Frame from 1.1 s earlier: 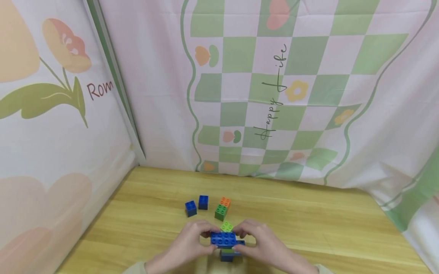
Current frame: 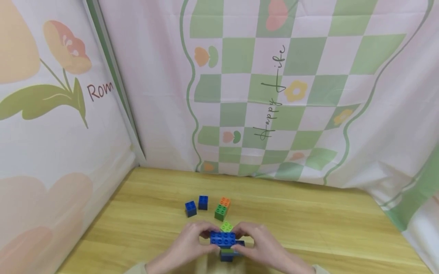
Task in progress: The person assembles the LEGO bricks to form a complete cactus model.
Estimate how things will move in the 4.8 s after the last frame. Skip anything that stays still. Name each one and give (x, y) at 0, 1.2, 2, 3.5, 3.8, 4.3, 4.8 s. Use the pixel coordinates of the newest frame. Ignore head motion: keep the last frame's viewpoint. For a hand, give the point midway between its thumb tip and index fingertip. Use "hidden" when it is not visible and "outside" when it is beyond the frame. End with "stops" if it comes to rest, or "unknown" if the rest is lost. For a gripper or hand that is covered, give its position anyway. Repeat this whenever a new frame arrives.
left hand: (230, 239) (230, 241) (230, 240) (196, 204) (196, 204) (199, 207) (199, 209)

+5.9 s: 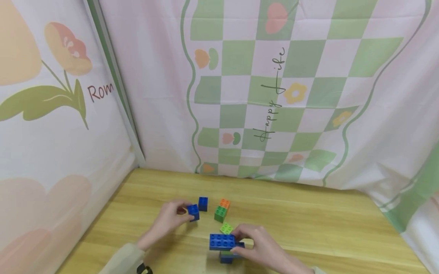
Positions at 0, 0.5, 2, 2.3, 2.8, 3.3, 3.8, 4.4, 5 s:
small square dark blue brick: (193, 212) (197, 214) (208, 229) (209, 230) stops
left hand: (202, 212) (207, 213) (218, 227) (219, 230) (219, 232) stops

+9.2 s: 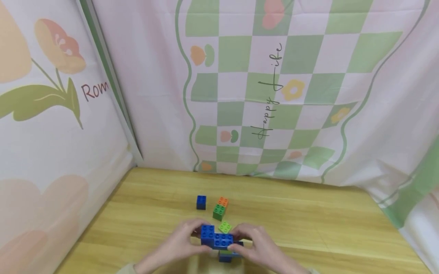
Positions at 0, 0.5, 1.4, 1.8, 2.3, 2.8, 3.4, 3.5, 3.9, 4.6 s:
left hand: (222, 239) (224, 238) (229, 244) (232, 245) (233, 242) (233, 244) (231, 245) stops
right hand: (236, 242) (236, 242) (237, 242) (237, 242) (237, 241) (236, 242) (238, 237) (240, 233) (242, 227) (240, 225)

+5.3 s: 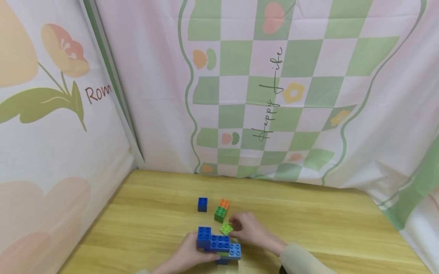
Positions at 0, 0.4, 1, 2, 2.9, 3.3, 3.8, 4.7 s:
flat lime green square brick: (226, 229) (226, 229) (226, 229) (231, 229) (238, 231) (241, 232) (242, 240) (242, 249)
right hand: (237, 230) (236, 232) (236, 232) (242, 231) (248, 234) (251, 234) (252, 241) (251, 250)

